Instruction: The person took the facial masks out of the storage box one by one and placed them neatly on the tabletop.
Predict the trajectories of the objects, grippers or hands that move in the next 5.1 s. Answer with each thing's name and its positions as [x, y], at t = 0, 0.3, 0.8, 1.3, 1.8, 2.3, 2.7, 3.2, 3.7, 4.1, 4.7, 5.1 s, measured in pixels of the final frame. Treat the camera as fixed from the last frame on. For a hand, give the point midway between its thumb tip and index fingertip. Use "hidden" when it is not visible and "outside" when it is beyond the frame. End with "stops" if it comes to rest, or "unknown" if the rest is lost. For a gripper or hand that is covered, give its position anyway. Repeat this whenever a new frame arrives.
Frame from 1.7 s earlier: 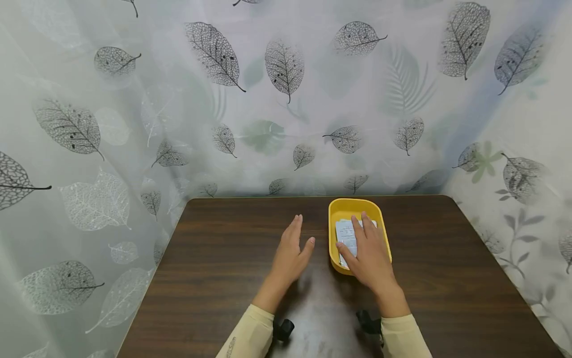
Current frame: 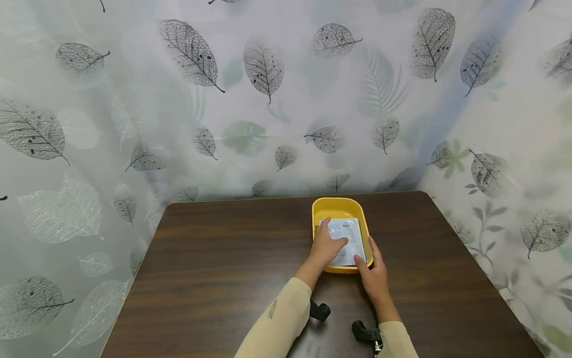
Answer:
pale blue facial mask packet: [345, 242] [344, 242] [345, 238] [348, 238] [342, 234] [336, 223] [322, 212] [298, 210] [288, 230] stops
left hand: [342, 228] [343, 230] [345, 231] [345, 232] [340, 228] [328, 217] [312, 205] [288, 204] [279, 223] [280, 229] stops

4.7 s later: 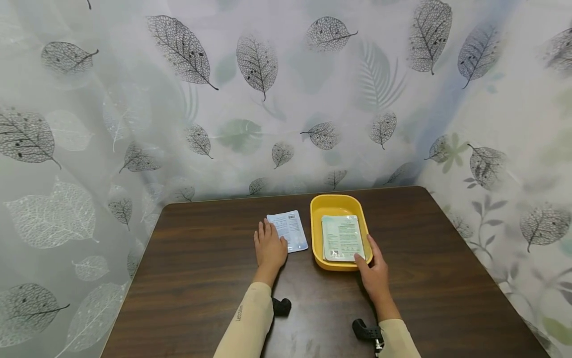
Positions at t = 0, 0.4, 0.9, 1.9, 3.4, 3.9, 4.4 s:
left hand: [279, 229] [279, 229] [279, 229] [284, 198] [345, 223] stops

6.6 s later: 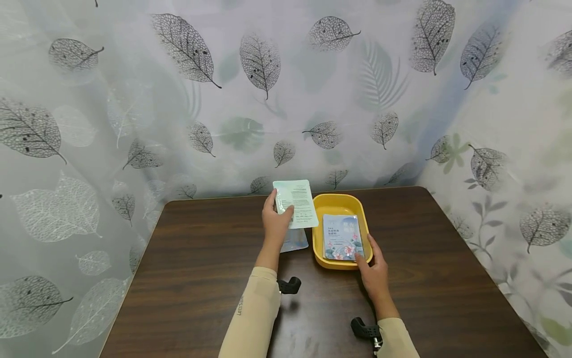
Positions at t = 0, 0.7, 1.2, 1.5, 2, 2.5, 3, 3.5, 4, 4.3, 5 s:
light green facial mask packet: [296, 204] [274, 228] [270, 229] stops
left hand: [286, 197] [271, 223] [268, 229] [268, 230] [267, 231] [267, 230] [265, 217] [283, 195] [321, 197] [336, 209] [345, 228]

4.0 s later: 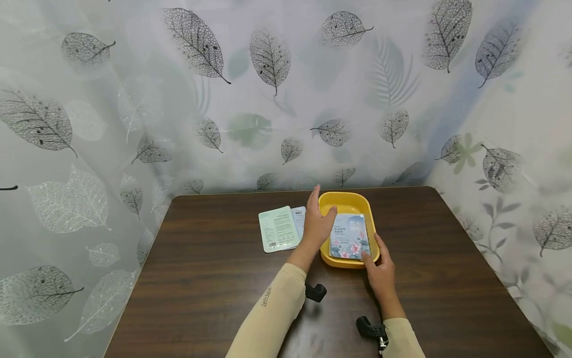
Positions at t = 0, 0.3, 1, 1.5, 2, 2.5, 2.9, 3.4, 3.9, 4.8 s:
blue floral facial mask packet: [349, 237] [349, 237] [351, 234] [353, 233] [355, 229] [353, 225] [346, 215] [322, 195] [294, 194] [258, 224]
left hand: [329, 195] [344, 208] [352, 227] [354, 227] [354, 226] [352, 222] [343, 211] [318, 192] [288, 192] [252, 221]

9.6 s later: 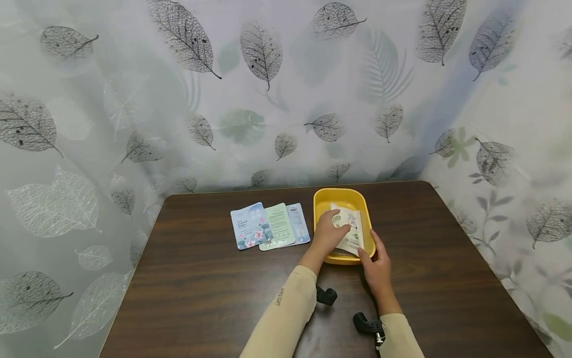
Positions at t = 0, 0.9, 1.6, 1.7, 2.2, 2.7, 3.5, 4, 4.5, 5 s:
cream facial mask packet: [346, 229] [349, 223] [335, 208] [330, 204] [300, 192] [270, 192] [237, 216] [232, 225] stops
left hand: [347, 218] [347, 217] [328, 201] [322, 198] [291, 186] [261, 188] [230, 213] [226, 226] stops

